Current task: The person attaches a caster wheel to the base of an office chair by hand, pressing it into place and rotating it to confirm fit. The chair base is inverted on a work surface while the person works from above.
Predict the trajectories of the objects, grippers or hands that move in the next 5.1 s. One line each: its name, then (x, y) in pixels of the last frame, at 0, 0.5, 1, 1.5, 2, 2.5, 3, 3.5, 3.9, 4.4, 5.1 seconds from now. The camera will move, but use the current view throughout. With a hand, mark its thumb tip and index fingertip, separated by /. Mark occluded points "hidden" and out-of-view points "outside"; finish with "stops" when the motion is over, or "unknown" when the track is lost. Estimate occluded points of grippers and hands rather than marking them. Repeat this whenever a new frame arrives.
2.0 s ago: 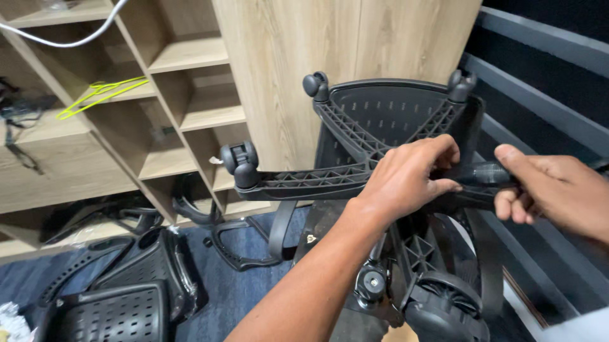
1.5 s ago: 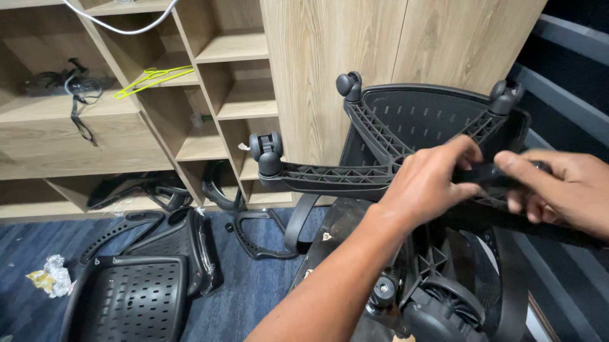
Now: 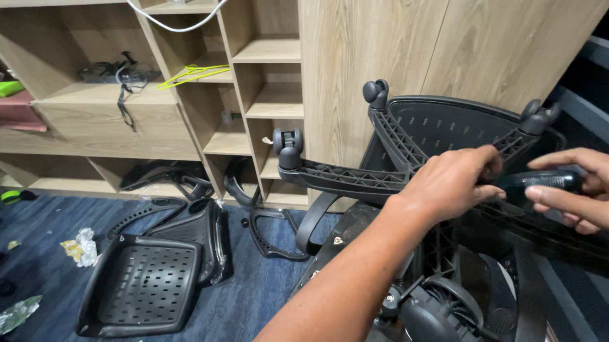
black-handled screwdriver: (533, 183) (540, 192) (532, 188) (530, 195) (528, 195) (527, 191) (523, 198) (530, 204) (516, 213) (502, 216) (517, 212)
left hand: (504, 198)/(496, 168) (505, 198)/(494, 174) (495, 194)/(481, 176) (492, 199)/(484, 184) (487, 195)/(476, 179) (477, 195)/(472, 177) (486, 200)/(483, 177) (495, 208)/(483, 182) (491, 213)/(482, 182) (481, 218)/(477, 186) (489, 212)/(484, 190)
right hand: (543, 194)/(546, 177) (547, 203)/(554, 182) (548, 206)/(548, 185) (554, 206)/(551, 189) (551, 211)/(555, 199) (559, 212)/(559, 198) (546, 223)/(553, 208) (553, 231)/(557, 222) (546, 230)/(548, 241) (540, 222)/(529, 243) (543, 230)/(539, 229)

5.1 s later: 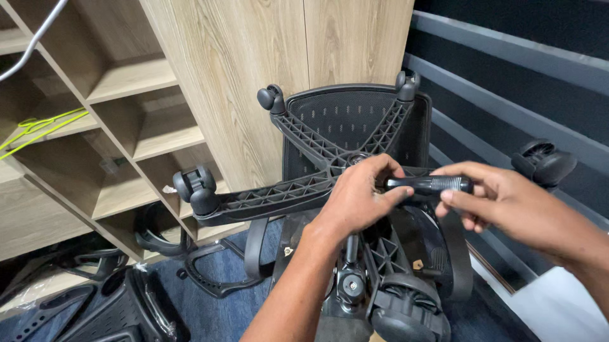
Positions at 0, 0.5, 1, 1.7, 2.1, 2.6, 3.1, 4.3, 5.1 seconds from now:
black-handled screwdriver: (426, 184) (430, 198) (426, 182) (421, 196) (417, 190) (420, 186) (428, 193) (436, 188) (431, 197)
left hand: (408, 195)/(397, 176) (408, 199)/(397, 185) (414, 196)/(401, 177) (409, 212)/(402, 183) (409, 206)/(399, 176) (412, 206)/(397, 177) (411, 209)/(409, 180) (426, 206)/(415, 175) (418, 215)/(416, 180)
right hand: (449, 192)/(444, 189) (456, 207)/(449, 202) (453, 193)/(448, 199) (441, 183)/(441, 217) (439, 194)/(436, 198) (443, 184)/(440, 202) (448, 182)/(439, 205) (453, 193)/(453, 189) (450, 190)/(453, 198)

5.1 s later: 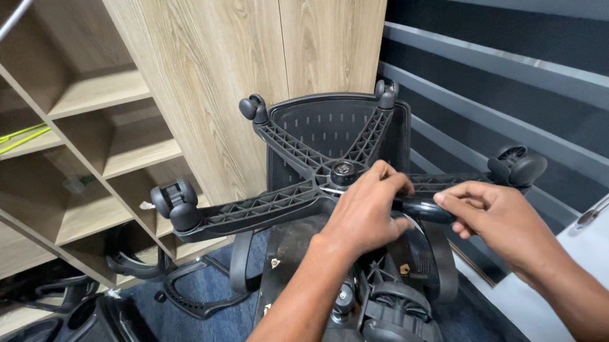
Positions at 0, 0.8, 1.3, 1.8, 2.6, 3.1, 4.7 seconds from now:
black-handled screwdriver: (421, 206) (419, 190) (419, 187) (419, 183) (412, 170) (408, 158) (418, 171)
left hand: (410, 226)/(406, 191) (411, 206)/(399, 178) (410, 200)/(397, 176) (411, 200)/(395, 174) (410, 194)/(391, 165) (402, 186)/(383, 163) (400, 197)/(385, 177)
right hand: (437, 198)/(440, 205) (439, 198)/(430, 193) (433, 195)/(431, 187) (436, 197)/(430, 182) (416, 166)/(417, 163) (417, 167)/(413, 151) (440, 183)/(439, 181)

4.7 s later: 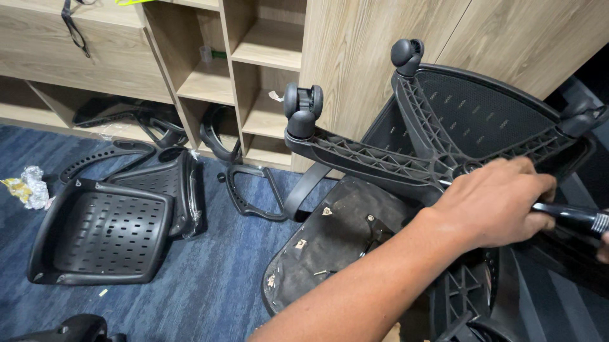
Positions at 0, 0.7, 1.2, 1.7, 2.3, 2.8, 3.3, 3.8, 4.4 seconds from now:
black-handled screwdriver: (571, 217) (568, 226) (583, 224) (565, 218) (577, 210) (579, 197) (579, 211) (576, 224) (589, 242)
left hand: (555, 229)/(552, 196) (545, 231)/(534, 203) (560, 231)/(552, 203) (550, 243)/(556, 208) (551, 224)/(544, 195) (550, 217)/(554, 186) (546, 221)/(557, 194) (555, 229)/(554, 200) (553, 231)/(563, 209)
right hand: (575, 246)/(572, 242) (572, 249)/(573, 243) (582, 239)/(582, 236) (587, 228)/(587, 241) (579, 216)/(580, 210) (606, 197)/(605, 210) (608, 216)/(603, 230) (606, 226)/(592, 232) (593, 255)/(602, 235)

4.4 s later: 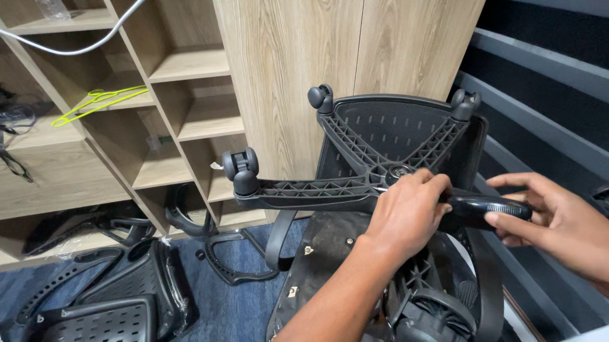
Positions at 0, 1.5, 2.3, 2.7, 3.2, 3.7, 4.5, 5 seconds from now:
black-handled screwdriver: (483, 207) (521, 166) (492, 157) (535, 157) (542, 173) (526, 176) (519, 170) (517, 163)
left hand: (449, 209)/(447, 190) (480, 182)/(490, 156) (468, 187)/(474, 154) (508, 180)/(526, 147) (483, 183)/(505, 158) (475, 187)/(489, 163) (480, 183)/(479, 154) (491, 179)/(483, 152)
right hand: (496, 216)/(498, 198) (534, 172)/(538, 154) (505, 164)/(506, 148) (550, 171)/(542, 145) (557, 198)/(549, 163) (536, 200)/(528, 169) (526, 189)/(523, 160) (525, 162)/(531, 154)

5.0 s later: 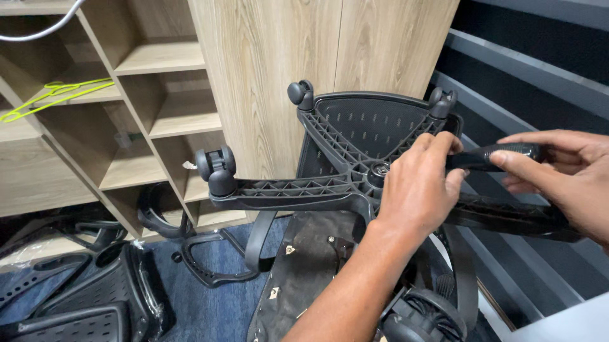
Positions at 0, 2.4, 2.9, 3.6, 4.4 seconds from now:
black-handled screwdriver: (487, 158) (461, 136) (462, 129) (478, 140) (478, 152)
left hand: (464, 174)/(456, 148) (453, 161)/(439, 138) (447, 158)/(440, 137) (462, 169)/(454, 139) (465, 176)/(455, 143)
right hand: (494, 156)/(500, 149) (461, 133)/(467, 126) (466, 131)/(464, 117) (489, 139)/(490, 132) (496, 145)/(506, 165)

